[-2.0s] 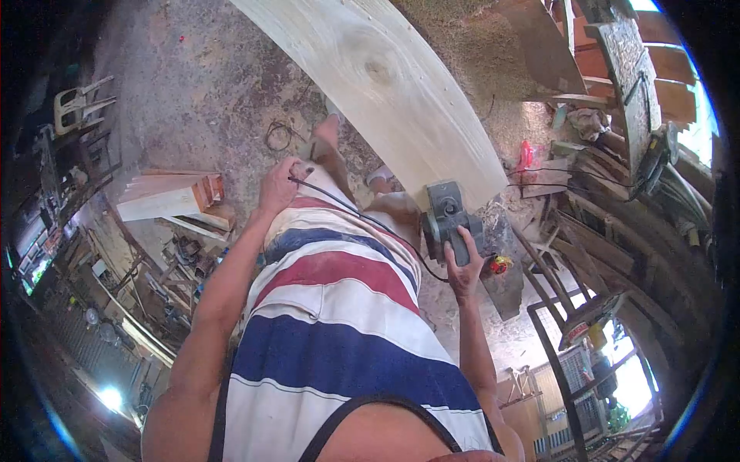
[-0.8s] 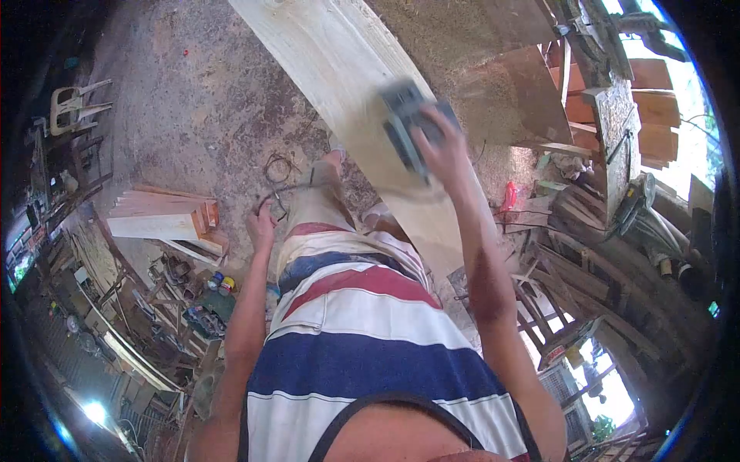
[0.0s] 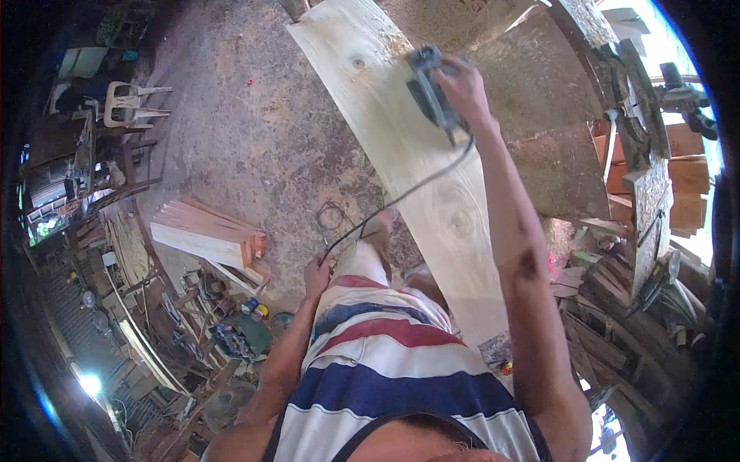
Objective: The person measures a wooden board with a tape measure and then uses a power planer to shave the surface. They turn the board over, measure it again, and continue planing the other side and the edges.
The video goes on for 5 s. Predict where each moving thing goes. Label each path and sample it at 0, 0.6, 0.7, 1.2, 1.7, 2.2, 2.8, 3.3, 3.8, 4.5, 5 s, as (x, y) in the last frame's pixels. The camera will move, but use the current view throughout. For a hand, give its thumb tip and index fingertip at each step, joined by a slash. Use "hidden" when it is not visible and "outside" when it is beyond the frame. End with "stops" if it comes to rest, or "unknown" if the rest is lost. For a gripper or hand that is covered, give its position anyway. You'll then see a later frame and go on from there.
gray electric hand planer: (436, 88) (488, 278) (492, 321) (485, 410) (467, 423) (473, 436) (506, 418) (514, 395) hidden hidden hidden
wide pale wooden board: (422, 167) (422, 167) (422, 167) (422, 167) (422, 167) (422, 167) (422, 167) (422, 167) (446, 176) (440, 255) (409, 267)
black power cord: (393, 202) (456, 326) (465, 360) (461, 364) (457, 367) (459, 389) (482, 399) (427, 407) stops
left hand: (327, 255)/(329, 259) (336, 223)/(321, 201) (374, 211)/(361, 186) (478, 274)/(483, 245) (468, 270)/(477, 237) (475, 270)/(484, 246) (506, 377)/(513, 374) (489, 371)/(489, 363) (468, 318)/(469, 307) (407, 432)/(424, 412) outside
right hand: (439, 73)/(444, 58) (480, 280)/(495, 263) (482, 321)/(499, 306) (482, 410)/(498, 400) (463, 429)/(477, 419) (470, 440)/(477, 433) (500, 420)/(510, 413) (511, 408)/(523, 400) (526, 323)/(536, 313) (512, 437)/(520, 408) outside

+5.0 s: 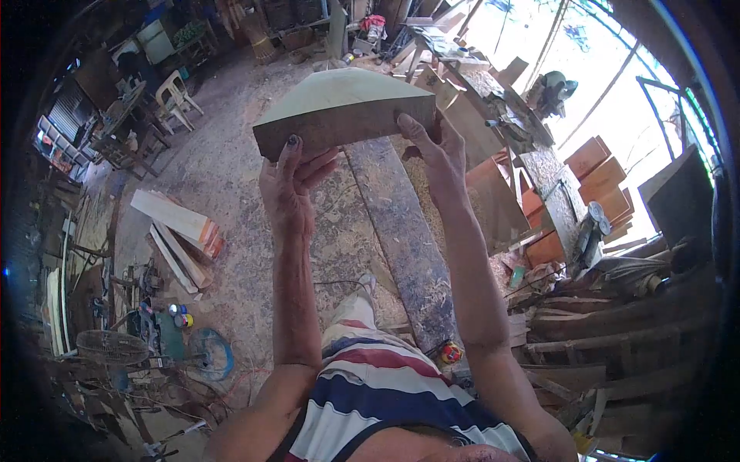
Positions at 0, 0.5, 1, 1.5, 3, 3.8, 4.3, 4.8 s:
gray electric hand planer: hidden hidden hidden hidden (465, 392) (460, 285) (393, 202) (371, 118)
wide pale wooden board: (345, 106) (350, 109) (314, 117) (298, 118) (371, 189) stops
black power cord: (335, 283) (335, 283) (335, 283) (335, 283) (335, 283) (388, 315) (360, 240) (342, 180)
left hand: (291, 141)/(297, 133) (298, 144)/(301, 139) (281, 143)/(289, 131) (276, 135)/(281, 122) (368, 254)/(368, 262) (410, 368)/(406, 364) (327, 264)/(324, 265) (296, 226)/(292, 230)
right hand: (406, 114)/(412, 104) (407, 117)/(413, 107) (403, 121)/(414, 106) (401, 121)/(419, 105) (464, 404)/(477, 397) (464, 278)/(476, 268) (391, 202)/(399, 195) (370, 107)/(378, 107)

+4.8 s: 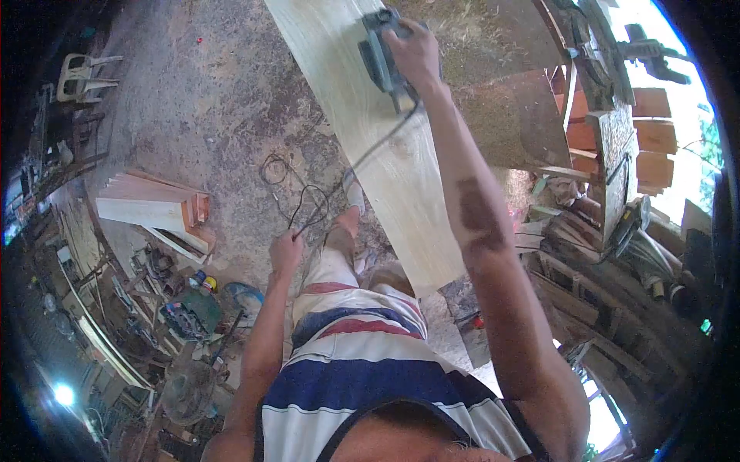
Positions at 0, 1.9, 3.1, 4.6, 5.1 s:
gray electric hand planer: (388, 51) outside (405, 60) (436, 322) (412, 284)
black power cord: (353, 171) (357, 95) (361, 181) (377, 325) (364, 308)
left hand: (300, 233)/(296, 235) (278, 140)/(282, 127) (266, 176)/(270, 174) (304, 298)/(301, 291) (300, 304)/(297, 302)
right hand: (386, 32)/(399, 22) outside (393, 40)/(404, 29) (433, 335)/(442, 320) (412, 292)/(418, 273)

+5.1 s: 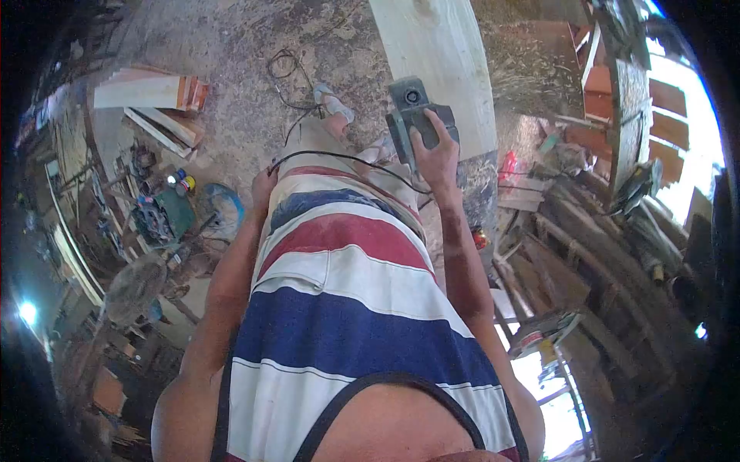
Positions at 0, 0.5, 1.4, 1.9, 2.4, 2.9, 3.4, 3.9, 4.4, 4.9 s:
gray electric hand planer: (417, 122) (389, 38) outside hidden outside (384, 3) (395, 66) (440, 206) (446, 134) (417, 15)
black power cord: (353, 158) (349, 115) (309, 29) outside outside (271, 32) (285, 101) (344, 177) (347, 149) (344, 94)
left hand: (277, 165)/(274, 169) (270, 149)/(272, 160) (234, 80)/(238, 93) (222, 13)/(230, 22) unknown
right hand: (416, 132)/(427, 113) (388, 34)/(398, 20) outside unknown

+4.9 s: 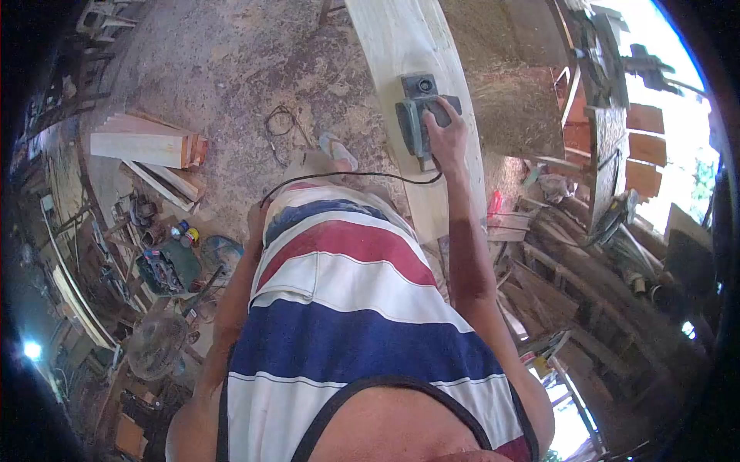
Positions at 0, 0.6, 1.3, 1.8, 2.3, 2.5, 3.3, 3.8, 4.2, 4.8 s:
gray electric hand planer: (424, 117) (389, 13) outside (384, 11) (412, 162) (421, 207) (458, 223) (459, 78) outside outside
black power cord: (353, 173) (333, 115) (304, 28) (318, 62) (340, 119) (370, 167) (393, 208) (416, 181) (396, 69) (415, 4)
left hand: (268, 198)/(271, 202) (243, 166)/(250, 170) (231, 88)/(240, 98) unknown
right hand: (428, 113)/(438, 99) outside outside unknown

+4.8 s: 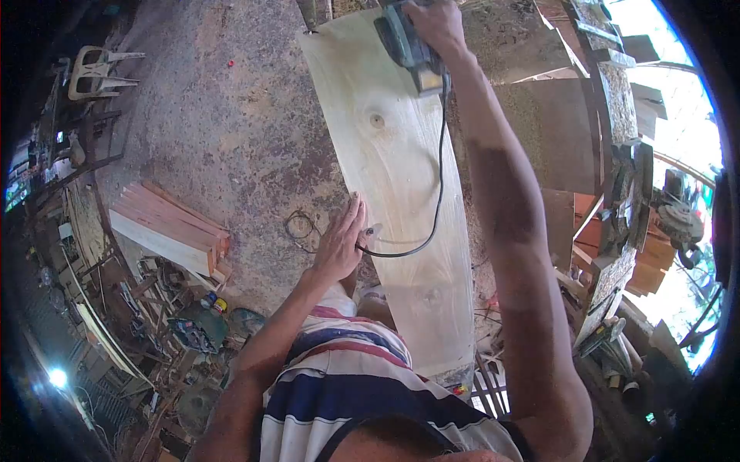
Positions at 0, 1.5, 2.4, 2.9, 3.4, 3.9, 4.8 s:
gray electric hand planer: (410, 36) (445, 171) (468, 386) (480, 346) (472, 250) (460, 183) (442, 419)
black power cord: (432, 231) (419, 288) (417, 387) (414, 371) (406, 334) (375, 245) (433, 397)
left hand: (362, 235)/(360, 202) (353, 239)/(355, 214) (406, 360)/(414, 346) (378, 344)/(378, 328) (349, 317)/(346, 298) (305, 311)/(299, 294) (447, 313)/(447, 298)
right hand: (406, 3)/(410, 5) (446, 164)/(457, 145) (461, 396)/(472, 387) (475, 352)/(487, 339) (477, 252)/(484, 229) (472, 154)/(475, 134) (445, 417)/(454, 408)

